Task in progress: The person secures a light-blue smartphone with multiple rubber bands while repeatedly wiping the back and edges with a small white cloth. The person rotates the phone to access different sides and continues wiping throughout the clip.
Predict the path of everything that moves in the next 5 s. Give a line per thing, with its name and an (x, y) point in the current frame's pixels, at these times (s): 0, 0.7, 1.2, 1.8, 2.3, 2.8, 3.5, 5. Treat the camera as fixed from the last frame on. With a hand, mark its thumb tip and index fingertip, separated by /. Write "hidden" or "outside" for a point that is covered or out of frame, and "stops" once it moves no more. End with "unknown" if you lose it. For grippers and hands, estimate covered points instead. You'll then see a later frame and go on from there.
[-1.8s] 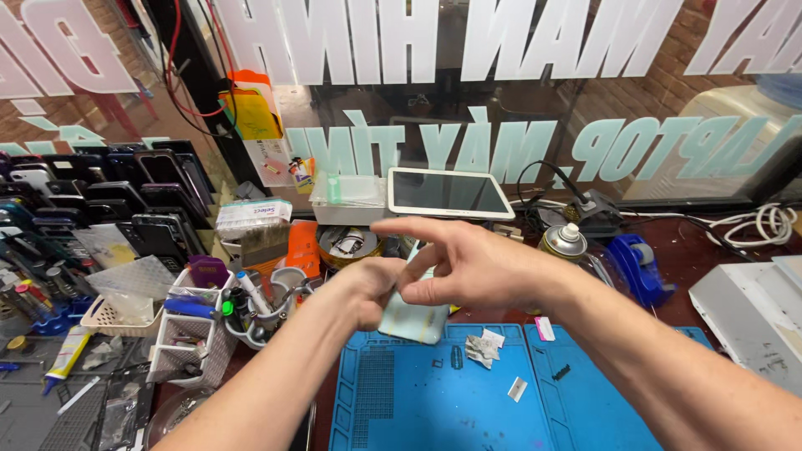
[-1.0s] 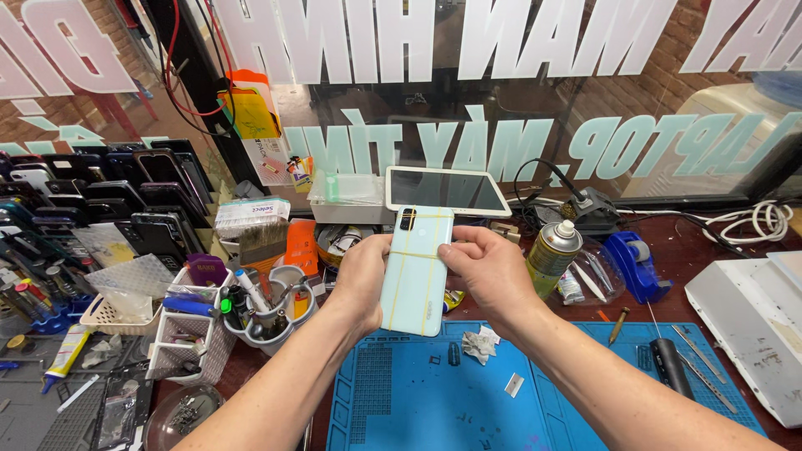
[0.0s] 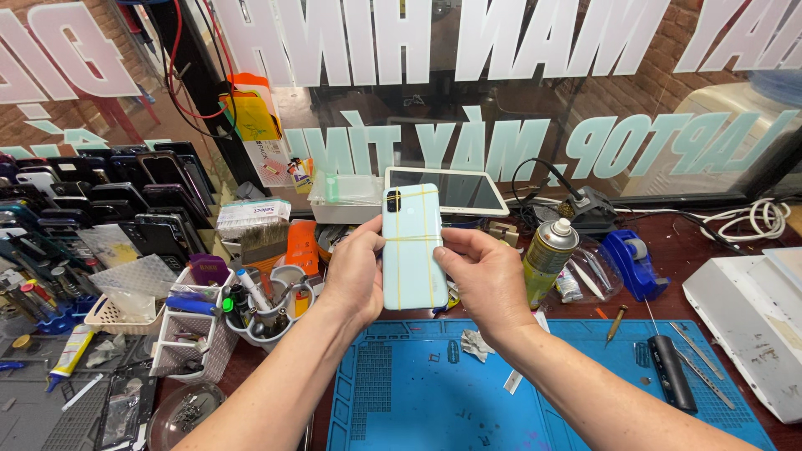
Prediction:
light-blue smartphone: (412, 247) (419, 254) (405, 264) (326, 342) (307, 332) (328, 325) (415, 316) (443, 279)
yellow rubber band: hidden hidden hidden hidden (385, 295) (388, 281) (437, 240) (453, 227)
left hand: (384, 243)/(403, 211) (392, 250)/(397, 224) (341, 240)/(351, 244) (331, 316)/(338, 318) (305, 294)/(319, 299) (326, 284)/(342, 289) (431, 260)/(443, 260) (437, 221)/(443, 228)
right hand: (437, 249)/(439, 234) (439, 255)/(444, 241) (432, 243)/(422, 247) (389, 294)/(392, 296) (390, 301)/(393, 300) (388, 274)/(390, 277) (444, 239)/(445, 247) (464, 231)/(475, 201)

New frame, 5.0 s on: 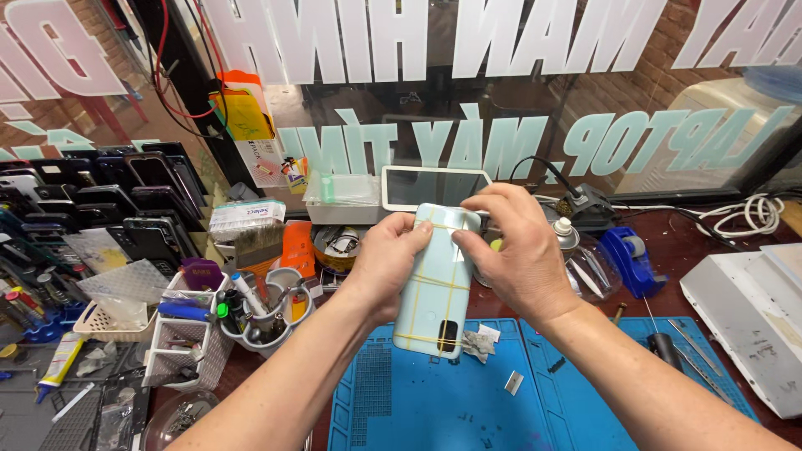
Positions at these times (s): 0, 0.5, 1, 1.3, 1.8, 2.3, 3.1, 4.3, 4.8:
light-blue smartphone: (437, 281) (456, 280) (462, 268) (463, 274) (458, 284) (462, 291) (480, 288) (461, 294) (438, 259)
yellow rubber band: (446, 228) (458, 221) (454, 220) (454, 227) (450, 233) (454, 239) (471, 230) (442, 241) (473, 277)
left hand: (430, 222)/(436, 229) (434, 217)/(448, 197) (426, 214)/(454, 218) (427, 220)/(455, 225) (427, 220)/(450, 230) (427, 226)/(446, 218) (433, 220)/(459, 213) (411, 237)/(424, 240) (378, 244)/(384, 234)
right hand: (457, 233)/(468, 202) (484, 223)/(472, 197) (480, 200)/(468, 203) (479, 200)/(468, 209) (472, 209)/(463, 214) (472, 213)/(465, 219) (487, 208)/(469, 215) (464, 211)/(452, 223) (479, 251)/(465, 246)

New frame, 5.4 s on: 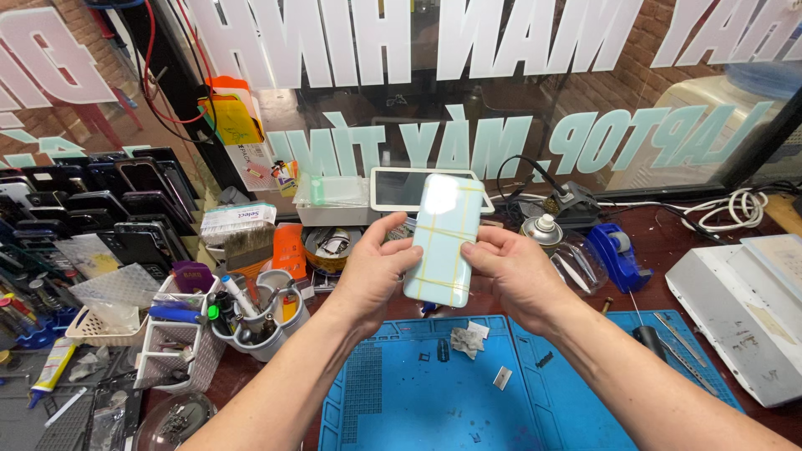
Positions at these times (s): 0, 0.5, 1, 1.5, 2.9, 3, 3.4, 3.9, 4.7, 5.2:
light-blue smartphone: (444, 241) (444, 248) (440, 245) (437, 254) (432, 256) (430, 258) (427, 259) (427, 260) (347, 263) (367, 268)
yellow rubber band: (437, 284) (444, 292) (442, 280) (439, 287) (435, 286) (433, 287) (430, 287) (435, 290) (367, 300) (381, 313)
left hand: (414, 250)/(402, 225) (418, 254)/(417, 243) (413, 253)/(413, 246) (411, 259)/(409, 253) (408, 260)/(403, 256) (405, 262)/(402, 260) (403, 264)/(398, 260) (401, 251)/(408, 253) (334, 254)/(341, 251) (354, 256)/(362, 250)
right hand: (464, 244)/(450, 235) (480, 234)/(471, 245) (459, 239)/(462, 234) (454, 246)/(459, 242) (451, 253)/(452, 247) (452, 255)/(456, 246) (447, 256)/(449, 251) (454, 253)/(448, 257) (391, 281)/(383, 289) (392, 274)/(385, 273)

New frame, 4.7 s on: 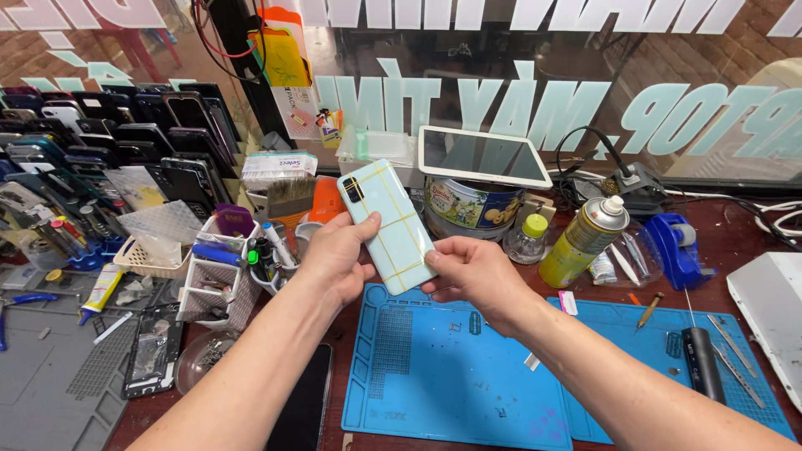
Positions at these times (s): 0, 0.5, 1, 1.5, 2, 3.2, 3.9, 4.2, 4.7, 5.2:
light-blue smartphone: (388, 227) (412, 235) (447, 248) (460, 249) (461, 254) (454, 246) (471, 255) (456, 224) (451, 204) (437, 210)
yellow rubber band: (406, 268) (422, 283) (464, 297) (478, 302) (476, 305) (469, 300) (483, 303) (467, 274) (474, 247) (470, 253)
left hand: (375, 216)/(383, 213) (399, 221)/(407, 215) (388, 194)/(399, 177) (401, 178)/(428, 176) (412, 186)/(428, 185) (396, 185)/(421, 180) (434, 192)/(450, 181) (447, 218)/(449, 209) (434, 207)/(441, 204) (437, 179)/(438, 188)
right hand: (435, 251)/(424, 259) (439, 245)/(428, 243) (450, 210)/(449, 170) (472, 208)/(467, 174) (467, 216)/(466, 179) (459, 212)/(464, 171) (479, 222)/(458, 220) (488, 201)/(467, 204) (492, 213)/(469, 218) (465, 238)/(455, 227)

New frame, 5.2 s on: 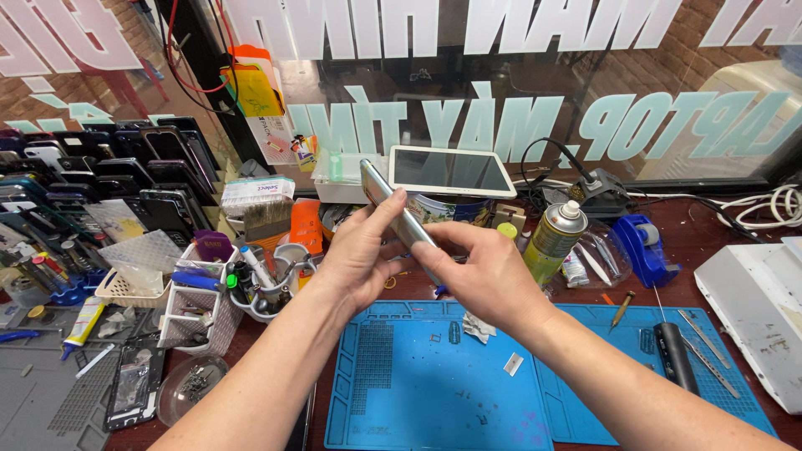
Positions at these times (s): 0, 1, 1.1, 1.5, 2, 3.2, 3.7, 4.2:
light-blue smartphone: (401, 222) (416, 233) (416, 237) (421, 245) (418, 252) (388, 264) (403, 255) (441, 247)
small crumpled white cloth: (476, 328) (476, 328) (476, 328) (476, 328) (476, 328) (473, 322) (514, 230) (561, 203)
yellow rubber band: (438, 261) (430, 273) (429, 281) (432, 286) (432, 292) (406, 294) (404, 288) (437, 290)
left hand: (398, 193)/(404, 202) (389, 209)/(401, 207) (392, 217)/(400, 215) (403, 236)/(414, 235) (401, 245)/(415, 242) (366, 251)/(385, 246) (383, 230)/(422, 233) (397, 201)/(469, 216)
right hand: (426, 246)/(420, 237) (453, 236)/(412, 247) (443, 246)/(414, 253) (448, 252)/(419, 260) (446, 264)/(444, 235) (484, 332)/(472, 304) (518, 235)/(518, 230) (565, 210)/(562, 206)

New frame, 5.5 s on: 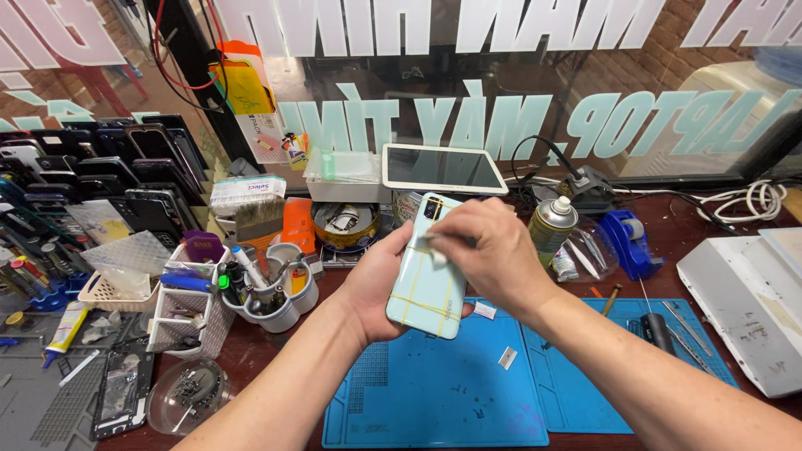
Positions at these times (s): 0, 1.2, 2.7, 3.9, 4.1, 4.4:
light-blue smartphone: (430, 267) (420, 254) (434, 278) (410, 246) (406, 243) (406, 239)
small crumpled white cloth: (432, 247) (417, 258) (426, 230) (392, 250) (383, 259) (388, 255)
yellow rubber band: (424, 308) (412, 286) (422, 292) hidden hidden hidden
left hand: (416, 213)/(467, 231) (407, 211)/(447, 221) (435, 237)/(461, 248) (400, 208)/(424, 221) (396, 199)/(421, 221) (390, 203)/(426, 218)
right hand: (434, 238)/(432, 228) (417, 262)/(419, 252) (428, 219)/(432, 210) (397, 250)/(399, 241) (395, 247)/(398, 239) (401, 230)/(400, 221)

